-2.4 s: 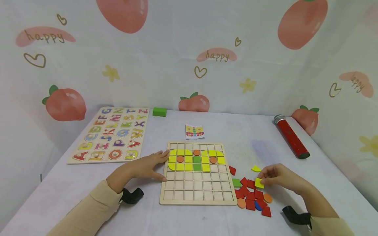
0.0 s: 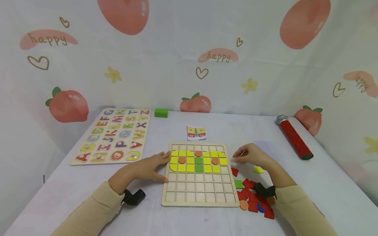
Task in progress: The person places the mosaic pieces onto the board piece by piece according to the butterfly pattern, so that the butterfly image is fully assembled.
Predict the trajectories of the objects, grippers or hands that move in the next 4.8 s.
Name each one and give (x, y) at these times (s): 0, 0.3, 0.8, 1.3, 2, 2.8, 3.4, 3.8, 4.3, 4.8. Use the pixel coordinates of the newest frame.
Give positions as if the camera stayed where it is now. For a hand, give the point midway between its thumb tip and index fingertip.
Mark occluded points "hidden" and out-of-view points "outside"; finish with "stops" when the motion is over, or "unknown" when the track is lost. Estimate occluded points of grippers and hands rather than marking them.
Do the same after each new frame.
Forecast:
yellow quarter-circle tile: (259, 170) (259, 170) (258, 169) (258, 169) (254, 168) (230, 163) (225, 168) stops
right hand: (232, 161) (246, 165) (259, 172) (257, 171) (253, 167) (229, 163) (224, 168) (225, 169) (226, 168) (231, 171)

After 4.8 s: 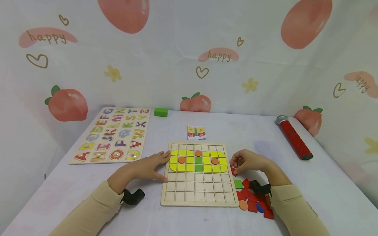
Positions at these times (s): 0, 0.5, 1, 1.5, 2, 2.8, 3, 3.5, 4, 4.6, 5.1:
red quarter-circle tile: (234, 171) (234, 171) (234, 169) (211, 161) (177, 169) (172, 177) stops
right hand: (231, 171) (231, 172) (231, 170) (209, 161) (176, 168) (168, 178) (168, 179) (186, 173) (223, 178) (247, 183) (251, 187)

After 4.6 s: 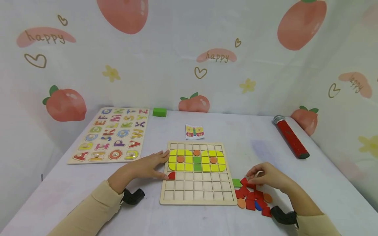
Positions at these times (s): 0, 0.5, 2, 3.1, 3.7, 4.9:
red square tile: (252, 184) (252, 184) (182, 173) (180, 175) stops
right hand: (245, 182) (249, 186) (180, 172) (188, 171) (228, 172) (241, 193)

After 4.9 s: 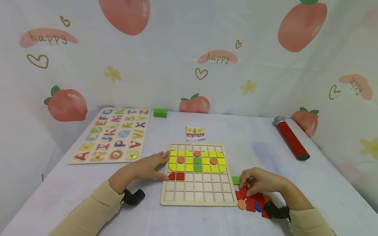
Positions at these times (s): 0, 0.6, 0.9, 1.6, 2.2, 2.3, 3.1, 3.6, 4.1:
red square tile: (243, 191) (242, 182) (227, 173) (197, 168) (189, 175) stops
right hand: (241, 194) (238, 183) (224, 174) (194, 168) (187, 174) (187, 175) (188, 176) (202, 172) (227, 175)

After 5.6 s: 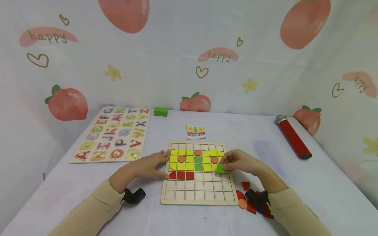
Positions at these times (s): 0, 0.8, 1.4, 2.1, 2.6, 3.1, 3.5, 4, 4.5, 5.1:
green square tile: (221, 168) (199, 175) stops
right hand: (220, 168) (198, 174) (198, 175) (199, 174) (198, 175) (204, 176) (223, 176) (238, 183) (245, 185) (259, 197)

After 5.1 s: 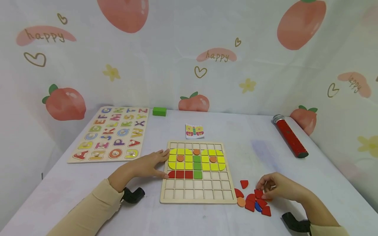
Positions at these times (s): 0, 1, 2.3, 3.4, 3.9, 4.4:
red square tile: (259, 193) (238, 172) (207, 174) stops
right hand: (257, 195) (237, 172) (206, 175) (205, 175) (216, 172) (238, 183)

